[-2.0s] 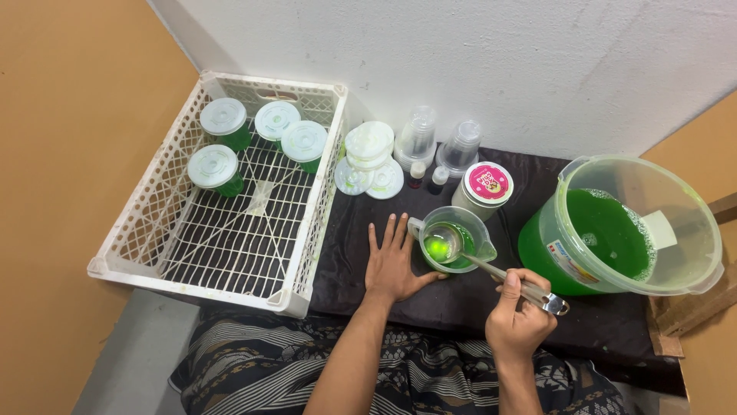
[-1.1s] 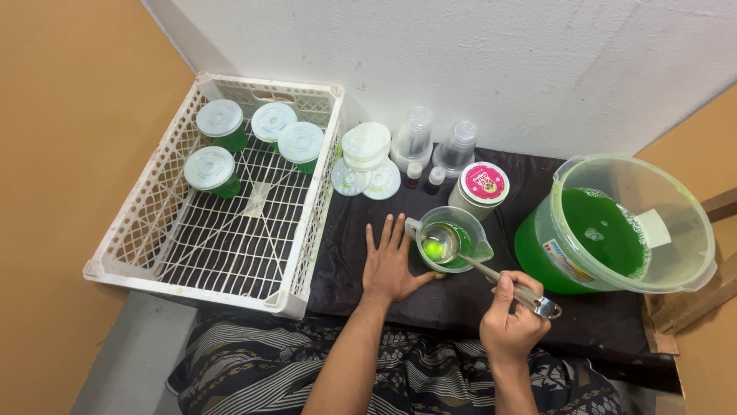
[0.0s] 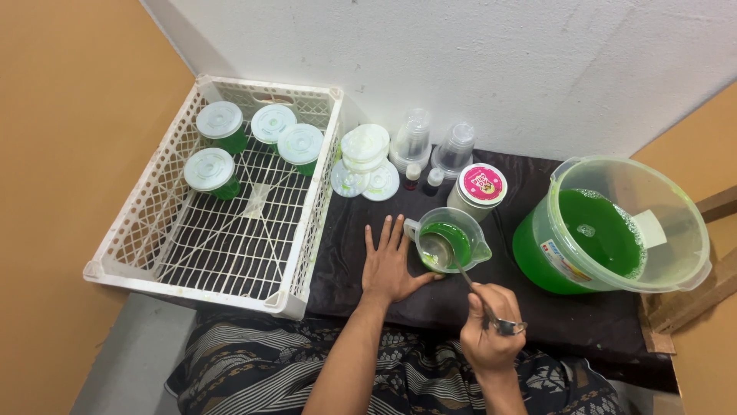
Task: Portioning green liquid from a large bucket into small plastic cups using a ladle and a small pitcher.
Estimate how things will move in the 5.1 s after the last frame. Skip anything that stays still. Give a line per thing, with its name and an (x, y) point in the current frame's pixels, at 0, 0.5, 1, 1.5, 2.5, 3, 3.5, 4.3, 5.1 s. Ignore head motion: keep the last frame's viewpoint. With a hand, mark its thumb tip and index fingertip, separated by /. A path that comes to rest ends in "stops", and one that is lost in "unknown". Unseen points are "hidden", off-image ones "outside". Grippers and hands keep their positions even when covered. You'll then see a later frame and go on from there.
metal ladle: (466, 280) (521, 266) (685, 238) (634, 223) (641, 221) (668, 227) (632, 232) (648, 220) (650, 221)
right hand: (471, 293)/(475, 286) (559, 288)/(562, 281) outside (689, 215)/(676, 217) (645, 216)/(643, 220) outside/(717, 229) (664, 217)/(645, 228) (646, 218)/(647, 235) (645, 223)/(643, 242)

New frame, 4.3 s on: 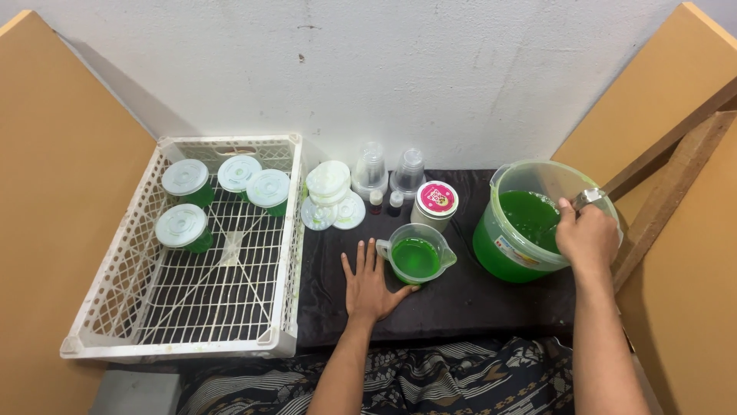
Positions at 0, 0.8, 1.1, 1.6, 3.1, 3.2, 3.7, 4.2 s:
metal ladle: (570, 205) (572, 206) (578, 200) (580, 206) (571, 217) (570, 218) (591, 200) (593, 189)
right hand: (568, 204)/(572, 218) (568, 208)/(571, 224) (574, 196)/(574, 207) (623, 195)/(609, 202) (616, 200)/(605, 202) (616, 203)/(607, 201) (642, 183)/(637, 178) (650, 164)/(647, 163)

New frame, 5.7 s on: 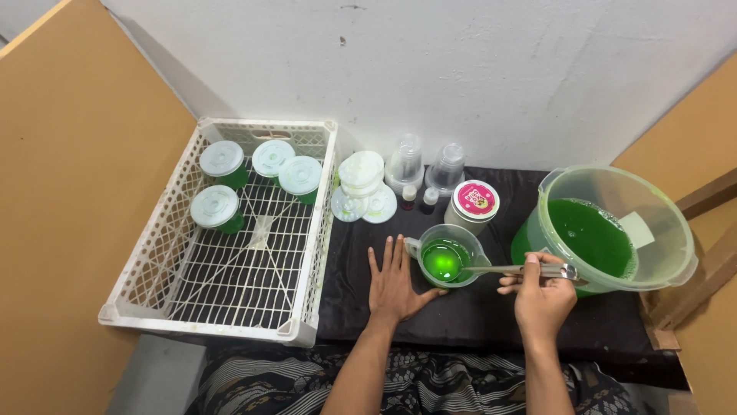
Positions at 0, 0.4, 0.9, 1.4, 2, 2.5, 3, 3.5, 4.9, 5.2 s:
metal ladle: (495, 269) (495, 272) (493, 273) (492, 273) (491, 273) (491, 273) (490, 274) (488, 274) (531, 263) (683, 247)
right hand: (529, 258)/(529, 255) (528, 263)/(528, 261) (526, 267)/(527, 265) (524, 267)/(524, 265) (521, 269)/(522, 267) (519, 270)/(519, 266) (517, 274)/(513, 272) (513, 276)/(508, 275) (567, 290)/(568, 276) outside

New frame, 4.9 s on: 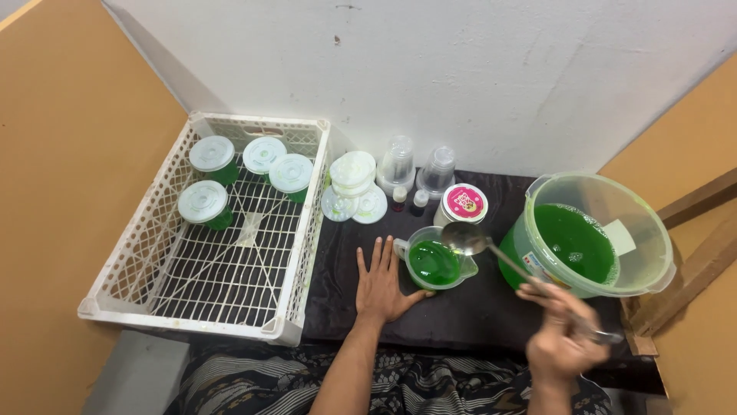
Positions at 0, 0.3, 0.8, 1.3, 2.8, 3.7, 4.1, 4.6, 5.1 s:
metal ladle: (518, 270) (663, 258) (627, 264) (617, 273) (633, 273) stops
stack of clear plastic cups: (436, 173) (436, 173) (436, 173) (436, 173) (436, 173) (436, 173) (442, 176) (470, 154) (464, 148)
left hand: (432, 294)/(392, 242) (432, 294)/(391, 242) (430, 292)/(390, 241) (428, 293)/(388, 242) (389, 241)/(389, 237) (454, 167)/(454, 135) (444, 157)/(452, 151) (478, 137)/(472, 118) (470, 124)/(470, 107)
right hand: (552, 297)/(553, 283) outside/(729, 283) (657, 266)/(670, 256) (653, 283)/(657, 276) (441, 296)/(462, 269) (454, 297)/(463, 269) (451, 299)/(462, 270) (454, 300)/(465, 272) (489, 297)/(486, 287)

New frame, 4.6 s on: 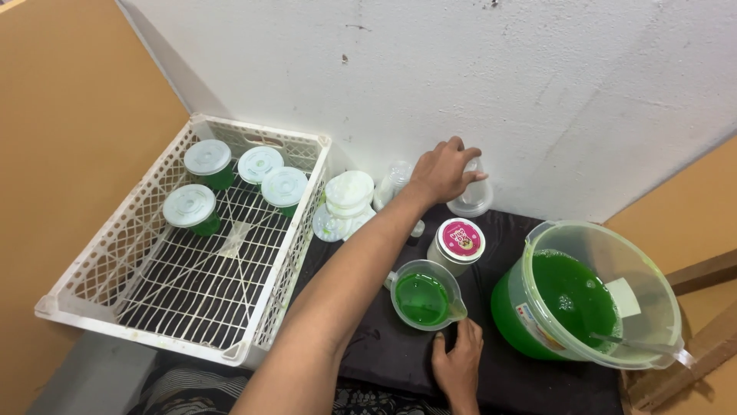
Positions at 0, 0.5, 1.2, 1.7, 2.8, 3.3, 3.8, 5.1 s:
small clear pitcher: (425, 295) (425, 295) (425, 295) (425, 295) (425, 295) (425, 295) (425, 295) (400, 285)
clear plastic cup: (470, 179) (464, 172) (462, 159) (427, 112) (420, 137) (461, 177) (483, 281) (478, 317)
stack of clear plastic cups: (470, 191) (464, 185) (468, 176) (463, 179) (446, 205) (452, 206) stops
left hand: (481, 174)/(477, 154) (473, 160)/(475, 142) (457, 139)/(463, 124) (423, 97)/(426, 72) (401, 128)/(397, 104) (426, 166)/(427, 148) (399, 267)/(400, 240) (376, 265)/(365, 271)
right hand: (440, 341)/(454, 312) (474, 347)/(472, 336) (447, 193)/(493, 161) (448, 202)/(491, 185) (465, 202)/(487, 176) (453, 186)/(491, 153) (452, 304)/(490, 258) (454, 334)/(489, 299)

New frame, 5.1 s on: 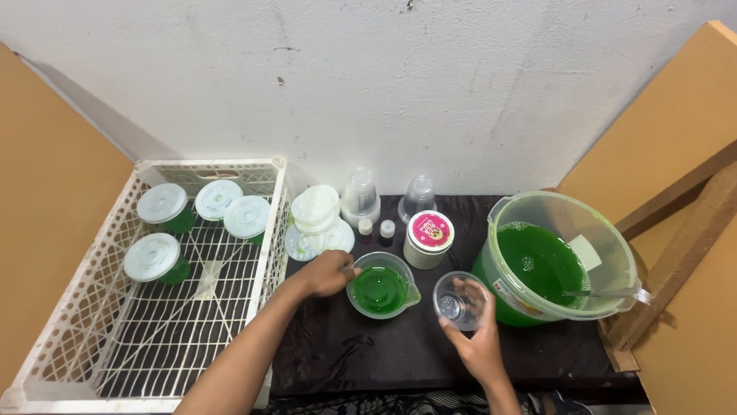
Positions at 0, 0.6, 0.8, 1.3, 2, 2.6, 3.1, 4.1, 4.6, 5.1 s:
small clear pitcher: (381, 286) (367, 284) (368, 284) (364, 283) (362, 281) (370, 264) (371, 265) (366, 268) (368, 266) (369, 255)
clear plastic cup: (459, 301) (434, 296) (434, 296) (430, 297) (427, 296) (423, 300) (421, 299) (420, 299) (420, 300) (404, 311)
left hand: (354, 271)/(344, 280) (340, 271)/(331, 278) (341, 269)/(332, 277) (342, 265)/(335, 270) (345, 257)/(335, 268) (350, 240)/(337, 260) (353, 242)/(341, 253) (351, 244)/(333, 264) (350, 243)/(334, 264) (346, 233)/(325, 258)
right hand: (440, 322)/(466, 281) (420, 321)/(443, 279) (420, 321)/(445, 279) (416, 326)/(437, 281) (414, 323)/(439, 276) (412, 326)/(433, 280) (409, 327)/(429, 281) (408, 327)/(427, 282) (408, 328)/(428, 282) (394, 341)/(414, 288)

